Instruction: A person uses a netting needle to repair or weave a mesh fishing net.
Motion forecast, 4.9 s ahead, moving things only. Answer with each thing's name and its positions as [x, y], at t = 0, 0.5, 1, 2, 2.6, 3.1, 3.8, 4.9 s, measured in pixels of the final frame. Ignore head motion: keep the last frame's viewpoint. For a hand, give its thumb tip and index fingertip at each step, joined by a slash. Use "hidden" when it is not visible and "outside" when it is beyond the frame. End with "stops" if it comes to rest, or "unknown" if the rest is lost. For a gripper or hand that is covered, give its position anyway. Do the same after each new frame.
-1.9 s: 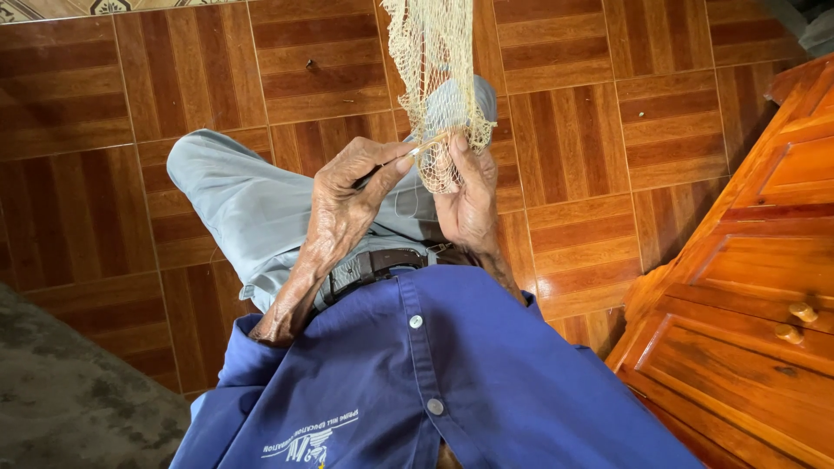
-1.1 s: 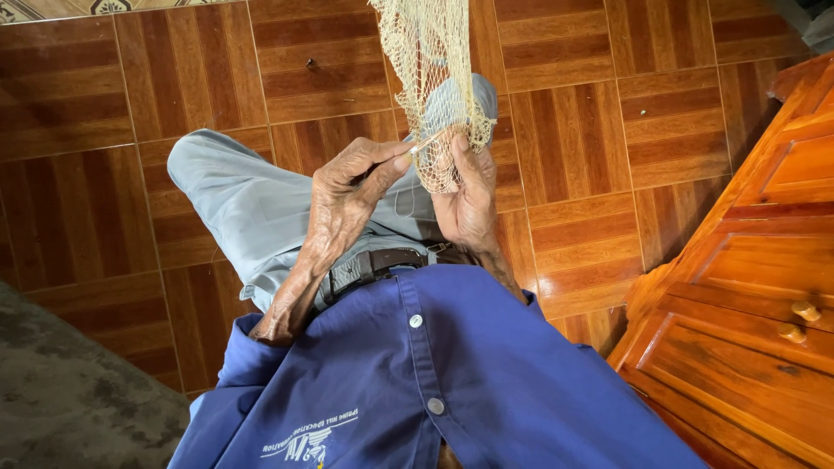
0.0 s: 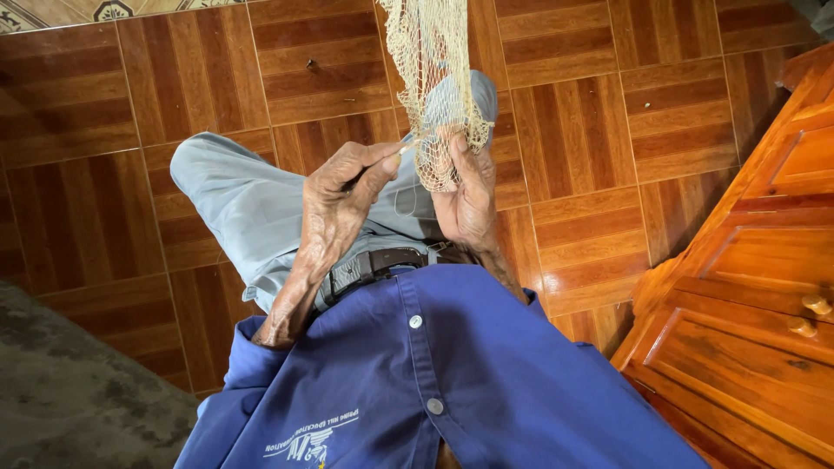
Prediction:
wooden netting needle: [413, 143] [421, 144] [425, 140] [440, 139] [302, 135] [369, 190] [386, 221] [401, 242]
left hand: [399, 159]/[402, 140] [401, 161]/[408, 147] [406, 159]/[412, 141] [432, 150]/[436, 133] [318, 171]/[332, 156] [398, 186]/[404, 179] [438, 215]/[442, 211] [443, 254]/[455, 233]
right hand: [460, 134]/[460, 105] [458, 133]/[460, 103] [453, 136]/[457, 105] [427, 153]/[440, 122] [441, 156]/[447, 156] [448, 160]/[460, 170] [446, 170]/[452, 162] [453, 162]/[451, 146]

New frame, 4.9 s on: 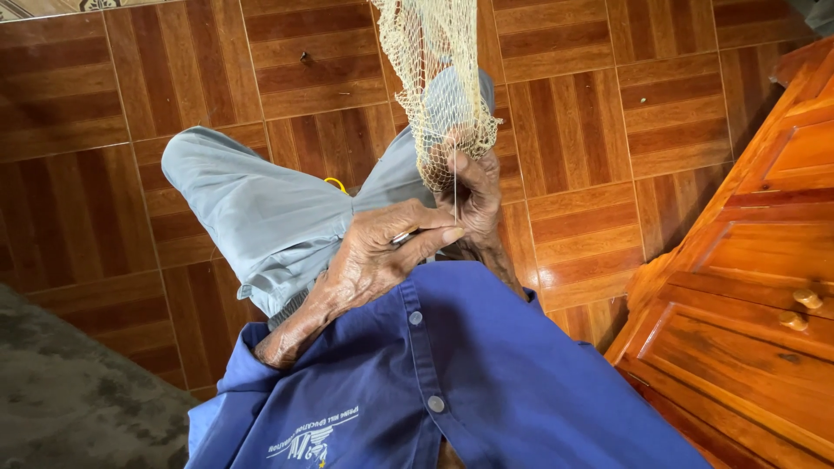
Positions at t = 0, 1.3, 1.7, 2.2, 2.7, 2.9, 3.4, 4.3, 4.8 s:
wooden netting needle: [404, 236] [368, 149] [352, 135] [357, 138] [376, 141] [381, 141] [386, 141] [380, 150] [389, 185]
left hand: [447, 248]/[458, 227] [423, 143]/[426, 145] [406, 127]/[415, 145] [411, 126]/[425, 139] [431, 139]/[434, 146] [434, 141]/[437, 146] [438, 135]/[439, 150] [433, 144]/[437, 158] [442, 181]/[443, 188]
right hand: [454, 155]/[453, 138] [456, 137]/[456, 113] [447, 150]/[455, 108] [454, 157]/[459, 133] [457, 143]/[456, 135] [458, 148]/[456, 141] [445, 169]/[462, 124] [459, 159]/[473, 181] [467, 162]/[472, 155]

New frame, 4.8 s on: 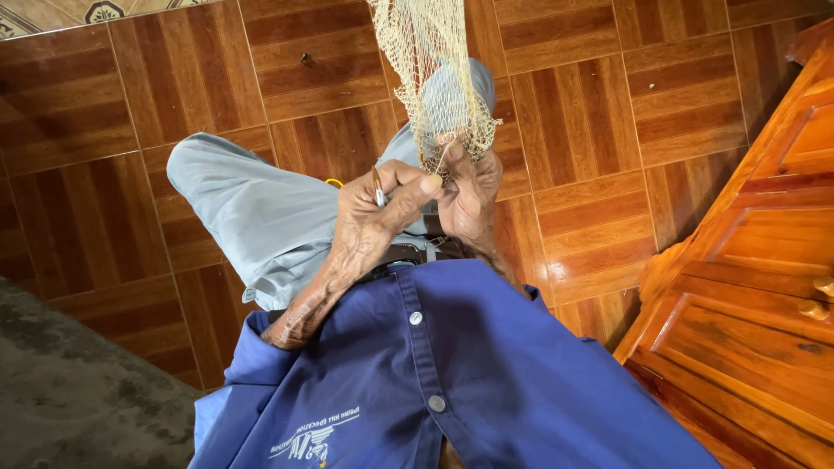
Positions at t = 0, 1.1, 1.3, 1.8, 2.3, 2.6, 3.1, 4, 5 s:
cream mesh fishing net: [435, 86] [443, 86] [441, 86] [434, 87] [434, 84] [435, 87] [434, 90] [441, 74] [454, 65]
wooden netting needle: [378, 188] [386, 213] [384, 215] [390, 222] [389, 222] [392, 221] [398, 219] hidden [442, 139]
left hand: [431, 182]/[433, 188] [438, 210]/[439, 212] [436, 214]/[437, 215] [439, 219]/[440, 221] [438, 222]/[440, 222] [440, 218]/[440, 220] [441, 220]/[445, 220] [384, 165]/[400, 145] [416, 149]/[435, 137]
right hand: [461, 160]/[465, 153] [460, 154]/[465, 151] [458, 164]/[464, 159] [446, 158]/[450, 144] [456, 161]/[452, 154] [453, 160]/[447, 154] [457, 148]/[450, 151] [471, 139]/[471, 124] [487, 139]/[490, 117]

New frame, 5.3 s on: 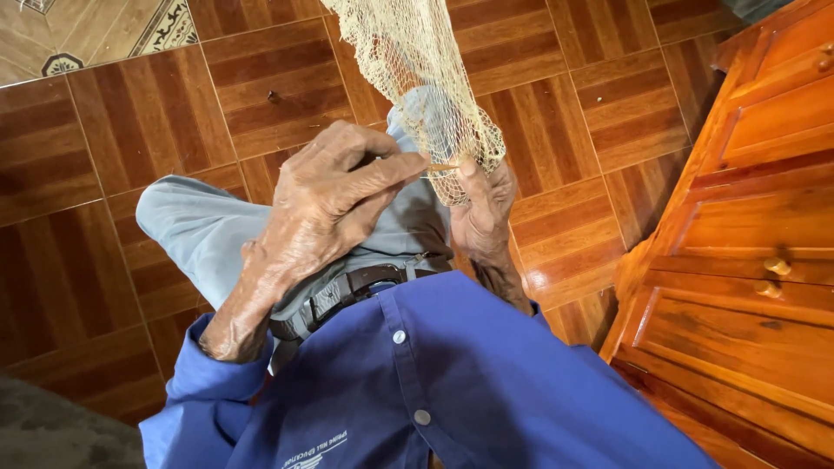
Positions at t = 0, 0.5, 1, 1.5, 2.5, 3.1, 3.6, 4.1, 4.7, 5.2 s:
cream mesh fishing net: [422, 89] [424, 94] [412, 98] [412, 92] [403, 73] [376, 58] [401, 88] [399, 76] [373, 67] [396, 76]
wooden netting needle: [438, 167] [431, 158] [437, 162] [433, 163] [459, 158] [497, 155] hidden hidden hidden [279, 121]
left hand: [404, 176]/[425, 162] [408, 172]/[419, 155] [417, 177]/[430, 158] [422, 175]/[433, 141] [451, 173]/[466, 147] [482, 154]/[465, 135] [548, 146]/[528, 150] [536, 143]/[509, 138] [493, 182]/[520, 155] [402, 159]/[427, 162]
right hand: [462, 174]/[490, 196] [460, 171]/[474, 196] [457, 172]/[452, 169] [454, 170]/[446, 183] [449, 174]/[472, 204] [441, 189]/[461, 209] [479, 221]/[492, 231] [488, 232]/[498, 236] [471, 215]/[481, 213] [421, 176]/[429, 167]

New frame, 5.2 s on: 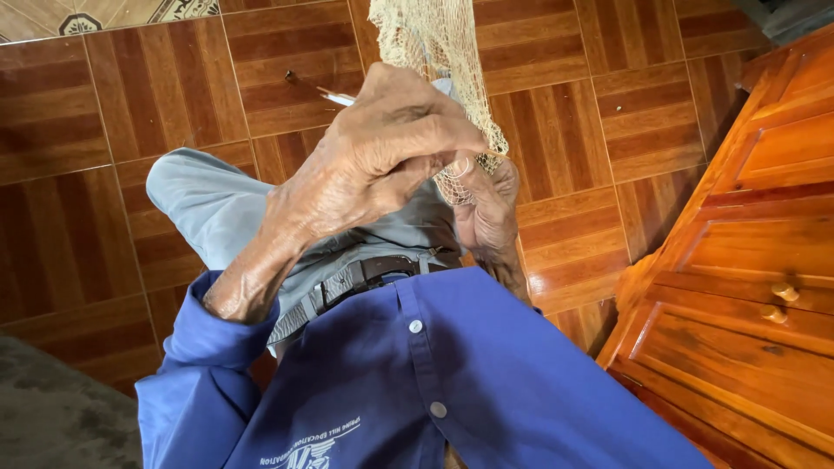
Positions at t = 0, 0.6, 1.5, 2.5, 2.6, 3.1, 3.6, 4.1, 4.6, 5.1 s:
cream mesh fishing net: [440, 63] [446, 89] [445, 93] [441, 100] [440, 99] [445, 103] [447, 106] [445, 112] [433, 122] [445, 117]
wooden netting needle: [334, 96] [317, 118] hidden [379, 207] [360, 226] hidden hidden hidden hidden hidden
left hand: [453, 147]/[481, 152] [432, 160]/[447, 151] [453, 202]/[469, 177] [283, 240]/[276, 228] [273, 223]/[265, 217] [413, 202]/[410, 172] [430, 234]/[442, 226] [395, 226]/[404, 215] [319, 334]/[335, 289] [415, 265]/[423, 255]
right hand: [454, 167]/[464, 159] [468, 167]/[488, 188] [467, 176]/[479, 191] [454, 163]/[464, 130] [454, 165]/[464, 140] [457, 169]/[461, 149] [459, 175]/[463, 158] [457, 183]/[464, 197] [448, 188]/[454, 200] [457, 182]/[468, 177]

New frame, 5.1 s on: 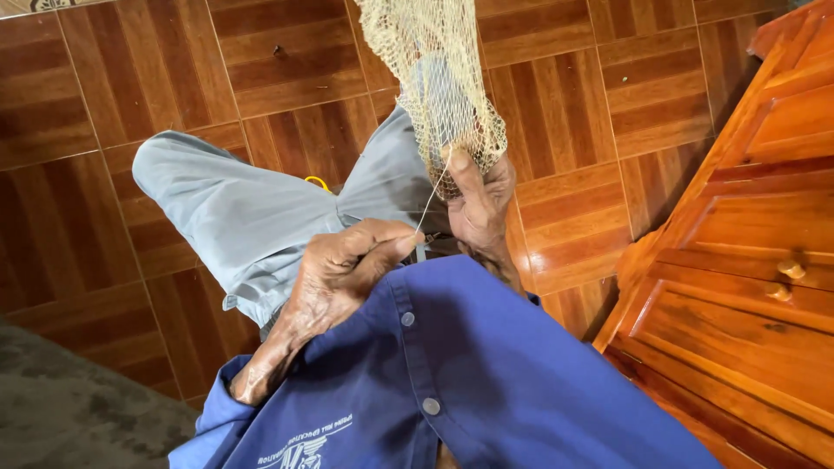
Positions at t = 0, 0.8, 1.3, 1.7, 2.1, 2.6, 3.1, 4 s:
cream mesh fishing net: [438, 89] [439, 89] [427, 87] [431, 88] [439, 94] [431, 89] [434, 94] [417, 100]
left hand: [409, 251]/[416, 241] [394, 308]/[415, 273] [361, 314]/[359, 207] [298, 211]/[292, 208] [338, 151]/[332, 132] [437, 166]/[432, 157] [416, 163]/[415, 172] [424, 178]/[426, 180]
right hand: [453, 161]/[464, 154] [454, 156]/[467, 159] [446, 169]/[450, 167] [459, 163]/[464, 150] [464, 162]/[472, 163] [463, 173]/[460, 184] [462, 174]/[459, 192] [439, 164]/[439, 161]

